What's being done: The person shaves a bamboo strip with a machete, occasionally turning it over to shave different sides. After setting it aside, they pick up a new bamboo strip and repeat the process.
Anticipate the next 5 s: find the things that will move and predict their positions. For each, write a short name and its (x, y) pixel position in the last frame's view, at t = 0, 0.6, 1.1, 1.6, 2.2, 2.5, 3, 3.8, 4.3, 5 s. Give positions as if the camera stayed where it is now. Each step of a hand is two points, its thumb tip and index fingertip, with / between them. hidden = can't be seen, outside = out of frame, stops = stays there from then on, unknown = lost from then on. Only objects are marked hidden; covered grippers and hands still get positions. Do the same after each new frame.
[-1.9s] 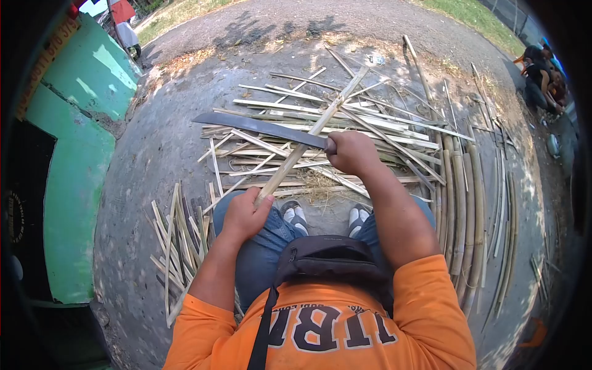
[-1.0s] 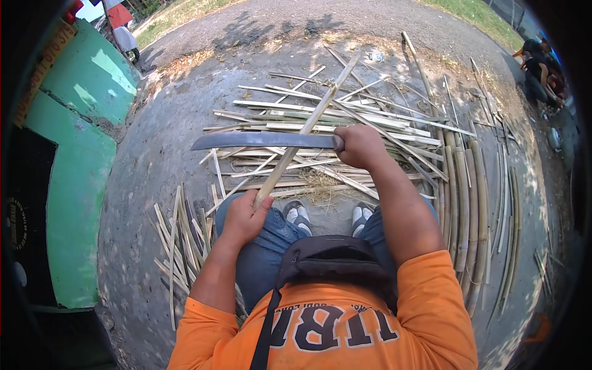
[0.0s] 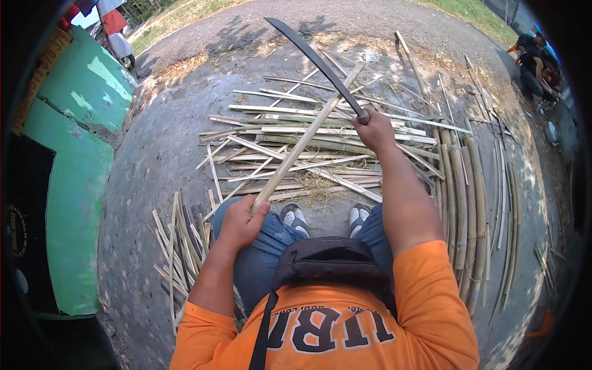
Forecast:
machete with wooden handle: (326, 70) (327, 64) (389, 65) (431, 73) (420, 63) (448, 95) (388, 84) (366, 93) (361, 94) (371, 82)
long split bamboo strip: (290, 160) (287, 158) (295, 164) (300, 167) (303, 168) (282, 150) (280, 152) (275, 187) (265, 202) (276, 198)
left hand: (269, 203)/(259, 205) (264, 203)/(257, 207) (267, 209)/(259, 210) (273, 210)/(261, 212) (272, 212)/(262, 212) (263, 203)/(255, 204) (268, 204)/(254, 201) (269, 226)/(240, 206) (213, 306)/(206, 288) (244, 309)/(229, 307)
right hand: (354, 119)/(360, 120) (350, 117)/(357, 118) (377, 107)/(383, 111) (397, 84)/(389, 85) (384, 92)/(388, 97) (414, 95)/(417, 101) (363, 91)/(350, 101) (335, 104)/(338, 112) (333, 107)/(337, 114) (346, 89)/(343, 100)

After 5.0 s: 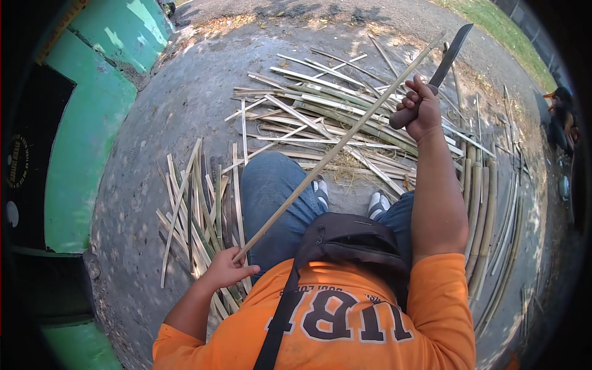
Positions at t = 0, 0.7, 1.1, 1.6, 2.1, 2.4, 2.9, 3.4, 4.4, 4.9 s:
machete with wooden handle: (438, 77) (268, 128) (279, 132) (278, 132) (287, 114) (279, 141) (288, 119) (296, 106) (295, 99) (287, 144)
long split bamboo strip: (331, 154) (301, 116) (319, 124) (316, 120) (315, 116) (318, 119) (320, 119) (325, 118) stops
left hand: (258, 269)/(241, 264) (301, 198)/(284, 197) (308, 201)/(291, 194) (305, 203)/(290, 194) (298, 202)/(289, 195) (296, 203)/(290, 196) (296, 203)/(290, 195) (295, 202)/(290, 195) (295, 203)/(290, 195) (304, 204)/(291, 195)
right hand: (416, 75)/(409, 84) (342, 143)/(342, 137) (349, 140)/(350, 137) (347, 141)/(348, 139) (352, 132)/(352, 131) (346, 143)/(346, 141) (352, 130)/(353, 132) (358, 126)/(359, 127) (359, 127)/(358, 129) (352, 137)/(353, 136)

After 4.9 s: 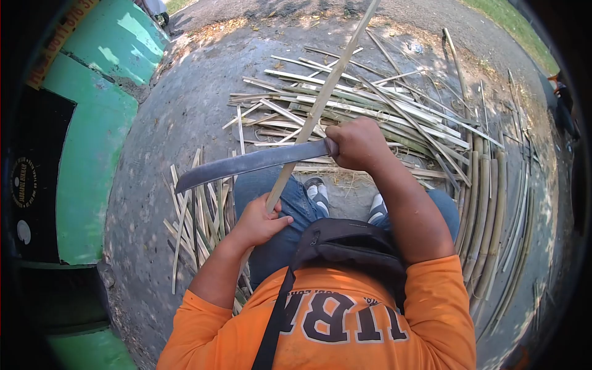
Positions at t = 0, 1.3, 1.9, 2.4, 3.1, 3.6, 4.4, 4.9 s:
machete with wooden handle: (268, 158) (275, 108) (273, 110) (262, 167) (278, 120) (262, 186) (272, 154) (267, 138)
right hand: (337, 145)/(338, 143) (345, 131)/(346, 130) (341, 133)/(342, 132) (328, 149)/(331, 147) (348, 132)/(350, 129) (323, 169)/(323, 163) (339, 141)/(341, 139) (338, 149)/(337, 145)

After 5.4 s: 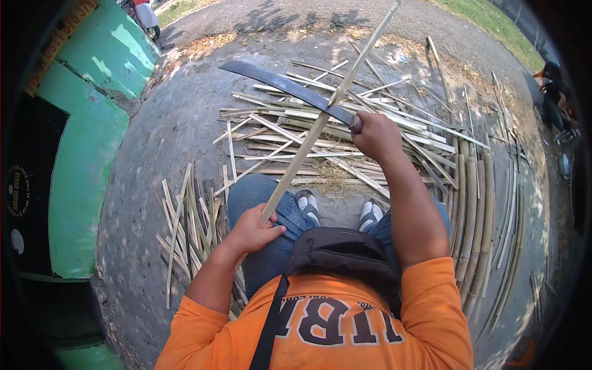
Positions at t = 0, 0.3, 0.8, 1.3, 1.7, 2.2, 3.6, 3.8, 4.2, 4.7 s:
machete with wooden handle: (298, 91) (263, 170) (340, 59) (402, 49) (405, 48) (403, 47) (402, 55) (430, 57) (453, 72) (452, 79)
long split bamboo strip: (312, 137) (308, 134) (319, 134) (316, 125) (319, 124) (336, 127) (325, 122) (335, 117) (374, 131) (362, 141)
left hand: (285, 231)/(272, 220) (285, 229)/(272, 220) (287, 233)/(274, 223) (285, 232)/(272, 222) (286, 231)/(273, 223) (292, 231)/(277, 226) (280, 217)/(271, 218) (285, 205)/(284, 214) (334, 204)/(326, 194) (258, 237)/(246, 202)
right hand: (356, 127)/(358, 124) (325, 166)/(324, 160) (369, 109)/(376, 111) (393, 92)/(400, 98) (405, 92)/(414, 97) (402, 88)/(416, 98) (381, 90)/(386, 101) (397, 79)/(396, 93) (415, 82)/(416, 93) (414, 87)/(412, 91)

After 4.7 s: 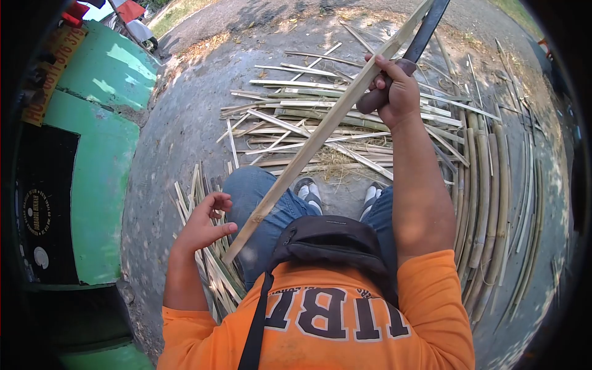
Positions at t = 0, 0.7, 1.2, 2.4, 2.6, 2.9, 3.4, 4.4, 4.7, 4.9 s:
machete with wooden handle: (421, 39) (402, 36) hidden hidden hidden outside (306, 68) (278, 88) (258, 106) (260, 103)
long split bamboo strip: (328, 125) (328, 117) (281, 63) outside outside (135, 82) (195, 134) (237, 185) (232, 200) (245, 189)
left hand: (237, 229)/(227, 197) (241, 270)/(237, 259) (212, 240)/(199, 213) unknown
right hand: (377, 57)/(378, 61) (359, 58)/(351, 61) outside unknown

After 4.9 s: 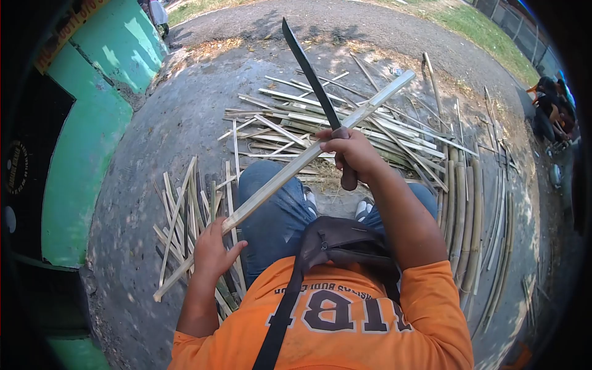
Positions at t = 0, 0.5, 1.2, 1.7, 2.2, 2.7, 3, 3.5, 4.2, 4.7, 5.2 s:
machete with wooden handle: (324, 100) (327, 72) (280, 120) (268, 134) (276, 125) (275, 137) (270, 138) (287, 126) (274, 138) stops
long split bamboo strip: (289, 171) (304, 143) (299, 118) (296, 123) (302, 121) (303, 124) (301, 124) (305, 126) (302, 126) (305, 125) (309, 126)
left hand: (244, 242)/(223, 217) (260, 221)/(251, 228) (288, 183)/(274, 189) (284, 179)/(274, 187) (285, 180)/(274, 187) (286, 180)/(275, 186) (286, 181)/(275, 187) (286, 183)/(274, 188) (284, 179)/(274, 182) stops
right hand: (323, 147)/(319, 139) (333, 121)/(330, 114) (334, 138)/(338, 139) (327, 147)/(330, 144) (335, 141)/(338, 140) (333, 147)/(335, 144) (329, 151)/(331, 150) (341, 141)/(343, 139) (333, 147)/(336, 144) stops

